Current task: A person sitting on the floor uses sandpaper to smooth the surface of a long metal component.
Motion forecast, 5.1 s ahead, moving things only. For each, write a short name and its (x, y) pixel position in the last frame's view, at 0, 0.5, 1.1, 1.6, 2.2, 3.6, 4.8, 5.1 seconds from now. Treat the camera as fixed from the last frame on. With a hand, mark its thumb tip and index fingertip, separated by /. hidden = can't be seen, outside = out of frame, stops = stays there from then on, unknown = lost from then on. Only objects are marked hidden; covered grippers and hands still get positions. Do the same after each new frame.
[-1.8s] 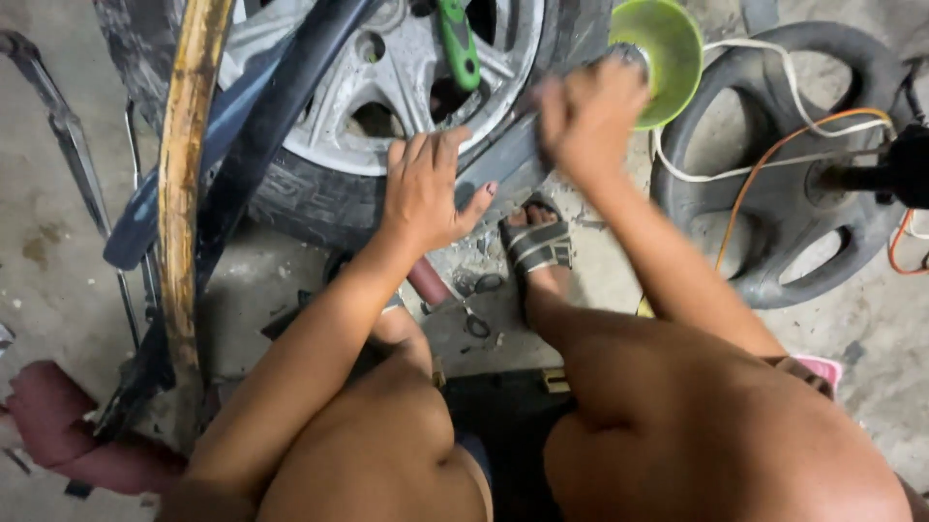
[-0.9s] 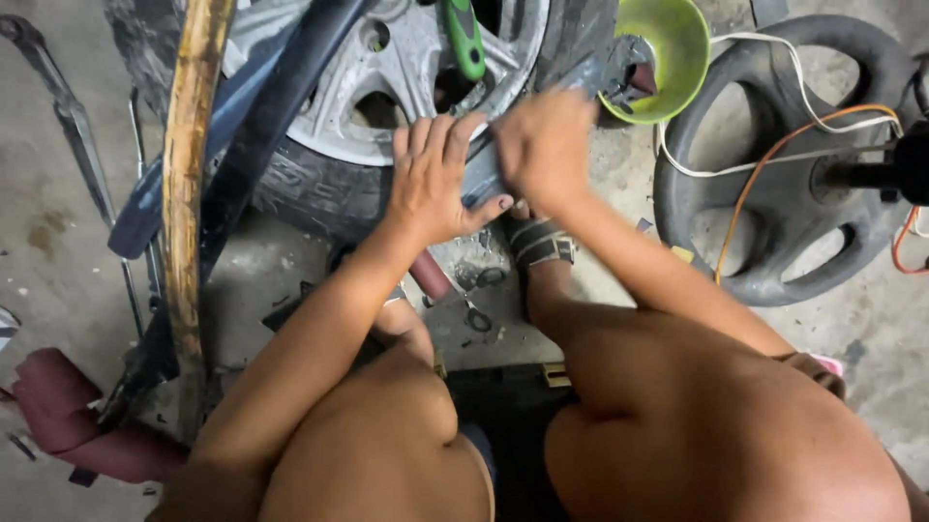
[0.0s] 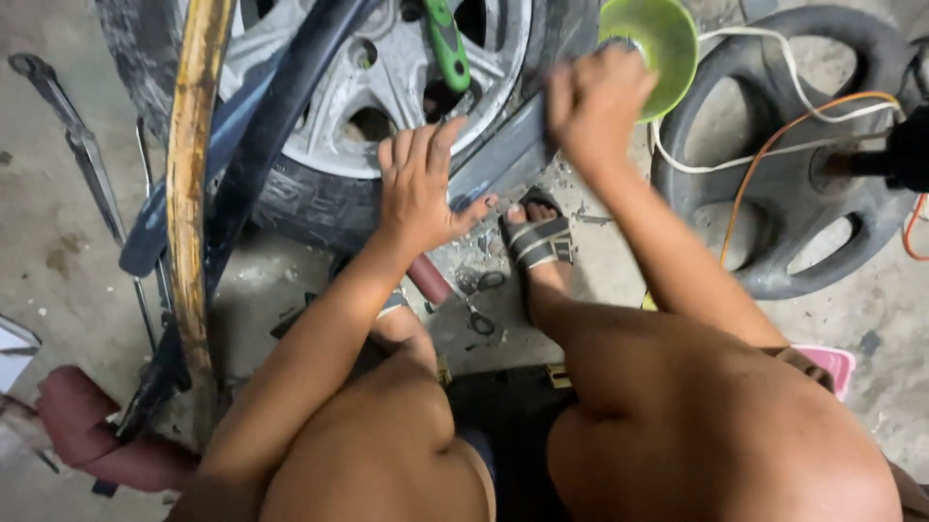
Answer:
long dark gray metal strip: (443, 209) (444, 201) (435, 201) (436, 205) (449, 206) (461, 217) stops
folded maroon sandpaper: (578, 90) (547, 106) (574, 79) (710, 39) (601, 51) (578, 93) (585, 111) (580, 113)
left hand: (498, 194)/(458, 117) (501, 186)/(463, 107) (494, 182)/(453, 112) (487, 190)/(469, 121) (489, 196)/(486, 146) (534, 155)/(537, 105) (543, 138)/(544, 85) (543, 140)/(544, 87)
right hand: (558, 70)/(571, 72) (530, 94)/(534, 90) (555, 59)/(571, 66) (754, 9)/(707, 54) (600, 36)/(599, 50) (576, 72)/(574, 107) (593, 81)/(578, 114) (590, 86)/(577, 117)

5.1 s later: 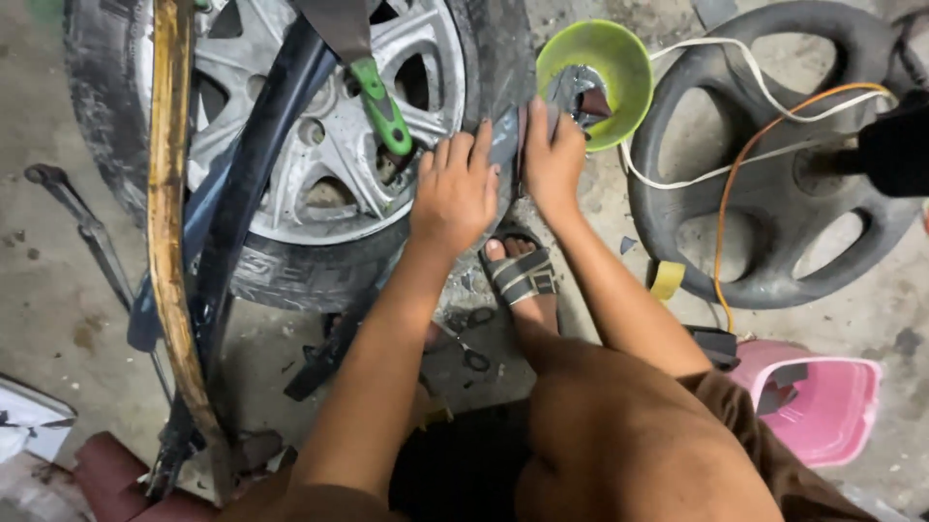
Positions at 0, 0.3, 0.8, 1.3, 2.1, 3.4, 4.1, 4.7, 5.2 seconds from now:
long dark gray metal strip: (418, 258) (415, 259) (419, 250) (413, 246) (417, 244) (400, 297) (379, 379) (376, 438) (394, 431)
folded maroon sandpaper: (534, 133) (530, 140) (536, 86) (526, 124) (528, 105) (561, 147) (574, 202) (530, 291) (564, 301)
left hand: (494, 169)/(485, 120) (491, 172)/(481, 123) (491, 169)/(482, 121) (490, 157)/(478, 110) (494, 161)/(479, 116) (492, 188)/(462, 146) (421, 283)/(402, 260) (495, 345)/(496, 309) (512, 353)/(508, 320)
right hand: (538, 107)/(534, 136) (533, 119)/(527, 149) (538, 65)/(540, 93) (529, 103)/(525, 129) (534, 89)/(523, 110) (589, 105)/(573, 126) (572, 223)/(573, 191) (533, 292)/(524, 277) (567, 320)/(561, 303)

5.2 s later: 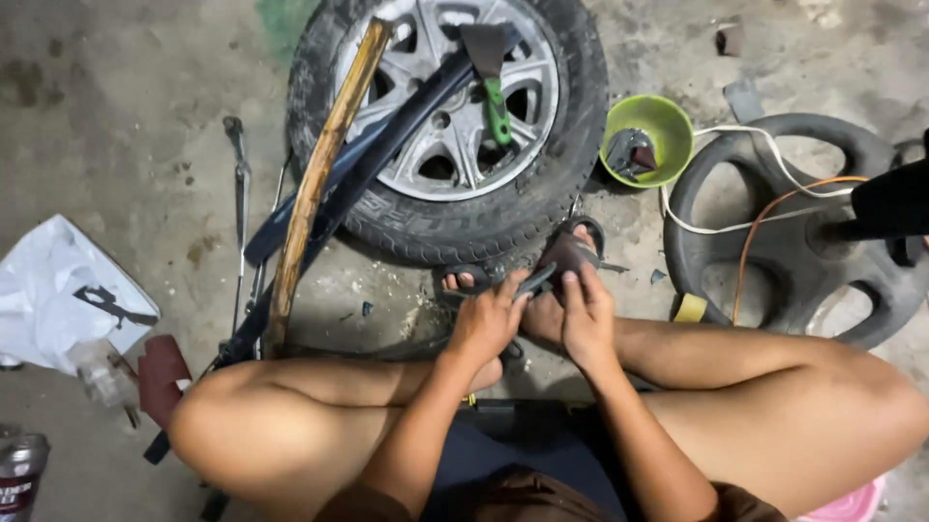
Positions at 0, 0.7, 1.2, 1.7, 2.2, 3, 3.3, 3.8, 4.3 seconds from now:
long dark gray metal strip: (418, 348) (410, 327) (410, 321) (404, 326) (403, 327) (399, 331) (400, 332) (403, 331) (406, 326)
folded maroon sandpaper: (569, 262) (560, 250) (561, 250) (559, 250) (557, 250) (550, 256) (549, 261) (548, 252) (580, 247)
left hand: (524, 302)/(525, 275) (518, 283)/(519, 254) (520, 284)/(523, 260) (509, 284)/(510, 257) (511, 288)/(514, 261) (510, 283)/(507, 261) (510, 286)/(511, 263) (513, 288)/(518, 260) (509, 276)/(509, 253)
right hand: (569, 277)/(566, 265) (559, 259)/(561, 244) (559, 264)/(554, 252) (560, 261)/(565, 243) (561, 259)/(553, 241) (557, 267)/(553, 253) (560, 263)/(551, 256) (550, 262)/(542, 247) (597, 246)/(588, 239)

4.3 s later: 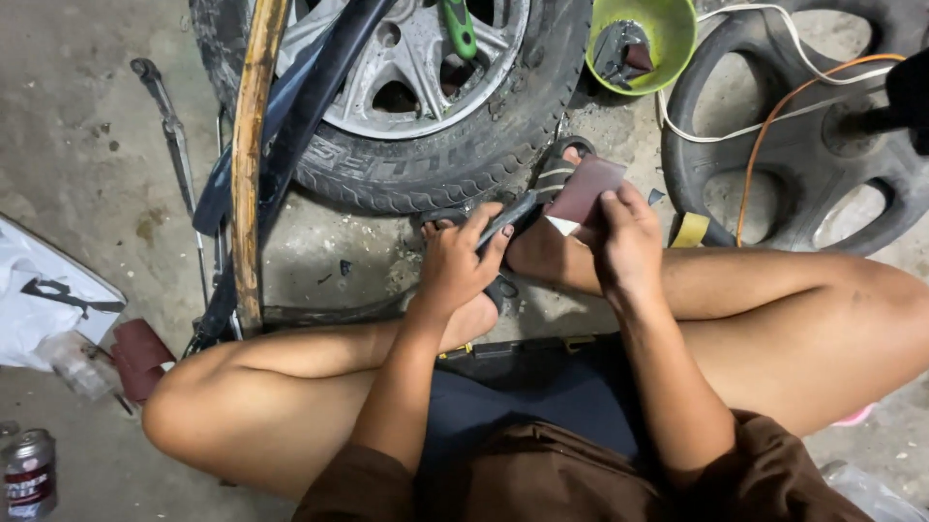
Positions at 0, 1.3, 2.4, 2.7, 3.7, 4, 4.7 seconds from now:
long dark gray metal strip: (399, 302) (392, 273) (402, 276) (404, 276) (406, 271) stops
folded maroon sandpaper: (585, 196) (548, 215) (545, 182) (554, 178) (589, 198) (577, 205) (569, 210)
left hand: (506, 236)/(505, 210) (521, 269)/(516, 219) (514, 238)/(513, 226) (519, 237)/(525, 218) (524, 252)/(529, 205) (525, 256)/(526, 206) (520, 250)/(526, 203)
right hand: (604, 192)/(594, 185) (565, 215)/(550, 194) (544, 217)/(539, 176) (557, 206)/(552, 166) (621, 191)/(592, 185) (615, 196)/(581, 195) (602, 191)/(572, 195)

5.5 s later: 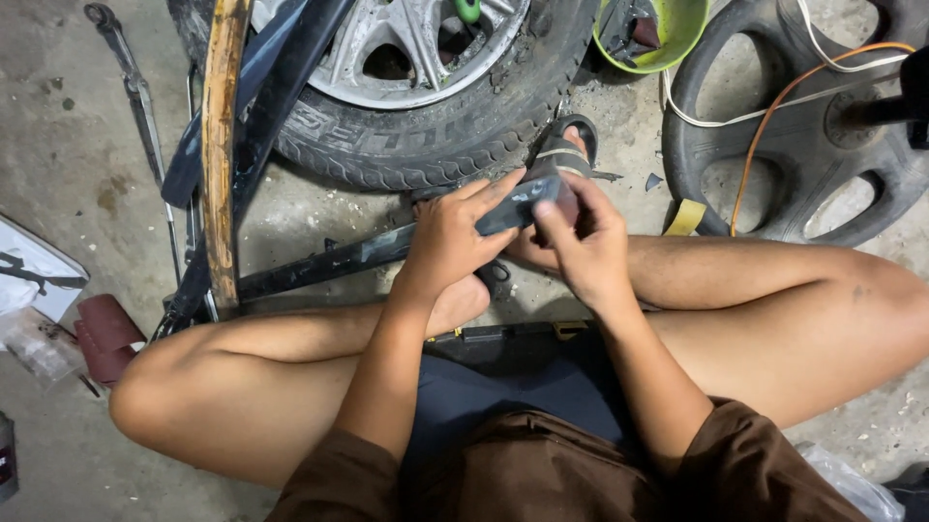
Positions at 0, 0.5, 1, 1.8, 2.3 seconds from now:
long dark gray metal strip: (399, 244) (448, 214) (424, 164) (420, 174) (427, 171)
folded maroon sandpaper: (560, 200) (624, 181) (608, 127) (489, 107) (563, 31)
left hand: (519, 237)/(527, 178) (457, 234)/(452, 163) (452, 173)/(429, 134) (470, 167)/(433, 149) (452, 184)/(410, 166)
right hand: (530, 211)/(547, 176) (621, 155)/(623, 150) (621, 127)/(630, 107) (498, 147)/(473, 112) (566, 83)/(551, 31)

